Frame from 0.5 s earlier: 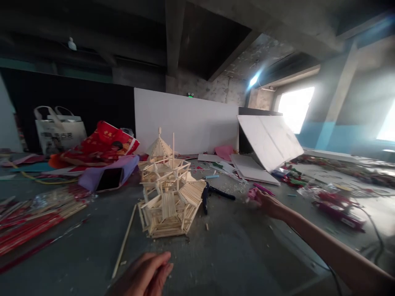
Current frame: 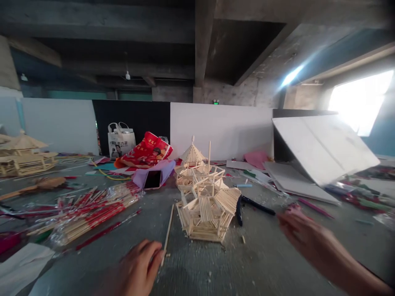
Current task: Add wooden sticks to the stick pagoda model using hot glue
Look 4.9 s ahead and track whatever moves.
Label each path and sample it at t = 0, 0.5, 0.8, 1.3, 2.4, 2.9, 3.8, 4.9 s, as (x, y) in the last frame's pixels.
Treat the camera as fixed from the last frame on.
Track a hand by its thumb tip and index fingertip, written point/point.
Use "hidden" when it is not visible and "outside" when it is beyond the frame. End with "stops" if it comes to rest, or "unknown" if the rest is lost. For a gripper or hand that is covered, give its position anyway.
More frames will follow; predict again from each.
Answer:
thin wooden stick: (168, 233) (166, 234) (168, 226) (170, 211) (194, 239) (198, 245) (200, 248) (200, 253)
left hand: (162, 246)/(161, 252) (168, 228)/(168, 232) (170, 223)/(167, 232) (170, 213)/(168, 217) (200, 248)/(199, 264) (204, 227)/(204, 242) (203, 226)/(204, 239) (204, 224)/(206, 236)
right hand: (284, 230)/(276, 224) (187, 293)/(199, 295) (202, 275)/(204, 284) (199, 287)/outside (206, 287)/(213, 295) (199, 272)/(197, 288) (198, 271)/(197, 286) (198, 267)/(195, 282)

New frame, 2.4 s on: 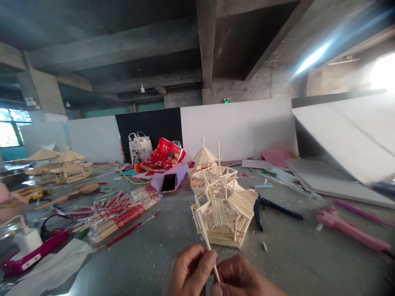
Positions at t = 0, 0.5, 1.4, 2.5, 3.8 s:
thin wooden stick: (208, 244) (213, 251) (215, 254) (216, 259) (217, 262)
left hand: (213, 255)/(214, 271) (217, 232)/(218, 248) (216, 230)/(219, 245) (217, 229)/(221, 241) (216, 230)/(224, 232)
right hand: outside (214, 280)/outside (214, 278)/(213, 295) (213, 274)/(211, 290) (218, 275)/(217, 291)

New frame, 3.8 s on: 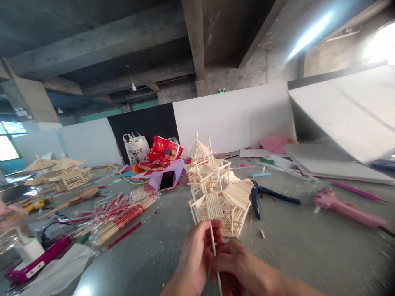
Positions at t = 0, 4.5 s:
thin wooden stick: (215, 253) (162, 242)
left hand: (212, 223)/(220, 224) (150, 268)/(157, 264)

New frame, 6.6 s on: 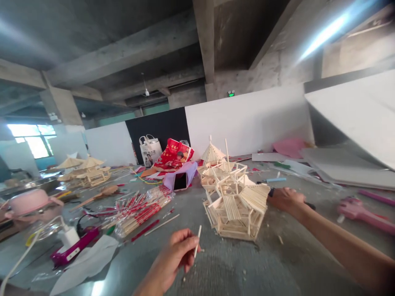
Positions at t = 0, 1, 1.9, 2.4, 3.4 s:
thin wooden stick: (197, 242) (222, 222) (223, 218) stops
left hand: (199, 238)/(198, 248) (222, 217)/(214, 215) (225, 214)/(214, 206) (225, 211)/(219, 207) (226, 211)/(220, 207)
right hand: (264, 195)/(273, 197) (222, 231)/(220, 238) (226, 227)/(226, 235) (229, 225)/(232, 235) (228, 236)/(229, 241)

